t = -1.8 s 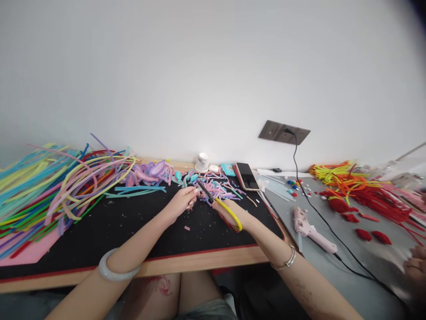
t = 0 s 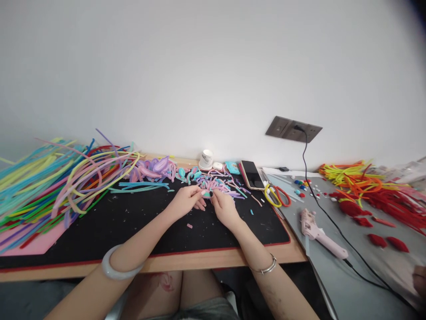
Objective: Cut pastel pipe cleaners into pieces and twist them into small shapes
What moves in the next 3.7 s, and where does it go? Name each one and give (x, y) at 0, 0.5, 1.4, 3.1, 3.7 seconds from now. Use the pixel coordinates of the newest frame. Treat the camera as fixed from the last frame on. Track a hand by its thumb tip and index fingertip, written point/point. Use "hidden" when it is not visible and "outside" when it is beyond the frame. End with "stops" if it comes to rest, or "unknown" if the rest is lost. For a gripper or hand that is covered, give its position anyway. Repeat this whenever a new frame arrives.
small twisted turquoise pipe cleaner shape: (207, 195) (209, 193) (206, 196) (191, 175) (193, 176)
bunch of short blue pipe cleaners: (142, 185) (142, 185) (142, 185) (153, 183) (165, 181)
long mint-green pipe cleaner piece: (132, 190) (132, 190) (132, 190) hidden (148, 202)
left hand: (207, 191)/(204, 198) (204, 190)/(204, 197) (205, 194)/(199, 203) (149, 187)/(156, 183) (169, 184)/(163, 184)
right hand: (214, 195)/(213, 202) (216, 194)/(215, 203) (211, 197)/(212, 207) (195, 165)/(195, 175) (210, 178)/(214, 187)

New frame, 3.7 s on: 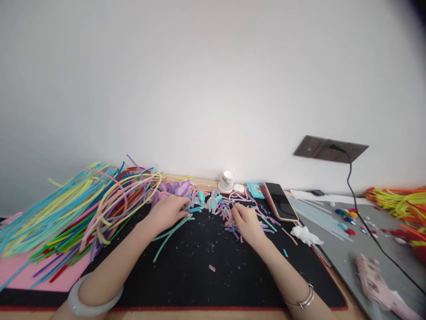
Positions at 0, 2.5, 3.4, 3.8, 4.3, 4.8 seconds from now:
bunch of short blue pipe cleaners: (186, 212) hidden (215, 219) (217, 222) (217, 222) (213, 221)
long mint-green pipe cleaner piece: (168, 236) (178, 238) stops
right hand: (233, 207)/(239, 219) (206, 218)/(204, 219) (219, 226)/(217, 236) (220, 225)/(217, 234) (219, 224)/(215, 231) (217, 227)/(218, 241)

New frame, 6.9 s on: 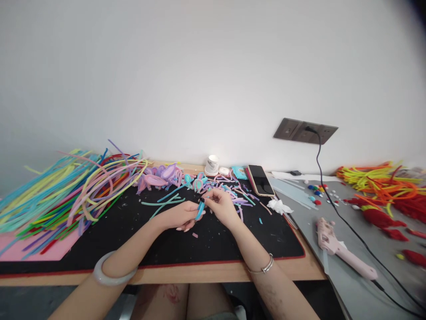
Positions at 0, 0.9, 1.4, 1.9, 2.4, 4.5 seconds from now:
bunch of short blue pipe cleaners: (201, 209) (205, 202) (205, 201) (196, 196) hidden (191, 187)
turquoise pipe cleaner piece: (158, 204) (158, 204) (158, 204) (158, 204) (169, 203) (197, 198)
left hand: (205, 213)/(198, 221) (204, 204)/(202, 214) (203, 204)/(199, 215) (199, 196)/(203, 199) unknown
right hand: (204, 199)/(204, 200) (209, 195)/(212, 192) (209, 195)/(213, 194) (201, 195)/(205, 194) (179, 203)/(171, 201) (204, 204)/(201, 202)

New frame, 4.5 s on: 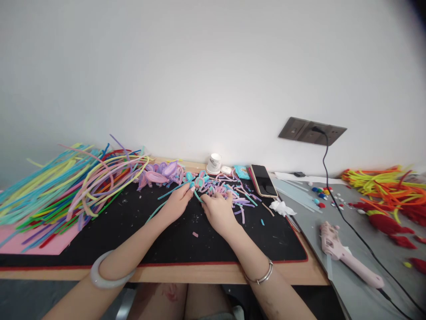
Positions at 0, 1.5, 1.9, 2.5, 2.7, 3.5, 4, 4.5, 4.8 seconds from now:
bunch of short blue pipe cleaners: (192, 186) (200, 189) (199, 190) (197, 199) (196, 202) (189, 207) (198, 195) (203, 202) (204, 206)
turquoise pipe cleaner piece: (198, 196) (201, 187) (198, 186) (196, 185) (194, 185) (191, 191) (192, 189) (198, 191) (207, 197)
left hand: (194, 189)/(197, 193) (200, 194)/(205, 197) (199, 191)/(202, 196) (203, 196)/(204, 201) (199, 191)/(208, 191) (199, 194)/(207, 192) (201, 194)/(199, 199) (204, 199)/(202, 209) (205, 206)/(201, 217)
right hand: (205, 203)/(202, 201) (209, 197)/(206, 206) (210, 198)/(206, 205) (210, 196)/(205, 202) (208, 198)/(204, 204) (205, 199)/(199, 204) (206, 199)/(205, 197) (210, 196)/(213, 199) (206, 200)/(209, 198)

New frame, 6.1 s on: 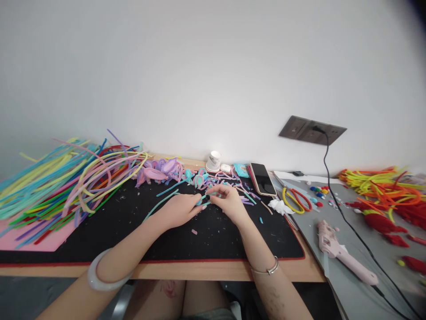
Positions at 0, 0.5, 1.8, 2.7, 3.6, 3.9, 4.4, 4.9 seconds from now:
bunch of short blue pipe cleaners: (204, 203) (205, 206) (205, 198) (207, 197) (207, 194) (207, 195) (208, 192) (206, 189)
turquoise pipe cleaner piece: (206, 197) (209, 196) (212, 191) (211, 191) (211, 192) (213, 191) (212, 188) (211, 187)
left hand: (204, 207)/(197, 208) (204, 209)/(200, 209) (203, 202)/(198, 210) (203, 202)/(197, 210) (200, 199)/(197, 207) (204, 199)/(201, 209) (203, 193)/(201, 205) (199, 190)/(199, 197)
right hand: (211, 197)/(208, 193) (207, 198)/(205, 199) (212, 193)/(209, 188) (216, 186)/(218, 189) (216, 188)/(218, 192) (213, 191)/(215, 192) (217, 186)/(219, 189) (217, 186)/(218, 190)

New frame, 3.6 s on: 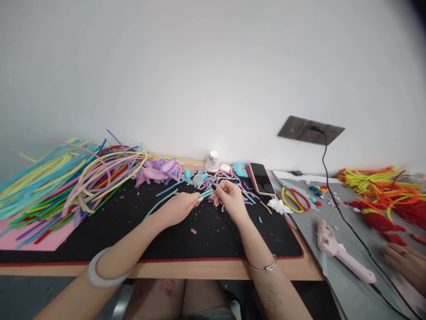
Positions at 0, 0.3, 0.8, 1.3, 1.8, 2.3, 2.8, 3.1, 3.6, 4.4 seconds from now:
turquoise pipe cleaner piece: (210, 191) (212, 190) (211, 188) (209, 187) (209, 188) (210, 194) (208, 190) (206, 190) (204, 186) (202, 187)
left hand: (199, 199)/(196, 207) (203, 199)/(200, 209) (202, 193)/(200, 205) (198, 190)/(198, 197) (196, 187)/(194, 198) (202, 196)/(198, 206) (202, 199)/(200, 207) (203, 200)/(199, 209) (201, 196)/(198, 206) (200, 195)/(196, 206)
right hand: (214, 188)/(217, 191) (212, 190)/(214, 192) (215, 186)/(218, 188) (216, 185)/(217, 189) (209, 193)/(207, 190) (206, 198)/(202, 193) (208, 197)/(207, 200) (208, 196)/(208, 201) (207, 196)/(205, 193) (208, 196)/(200, 194)

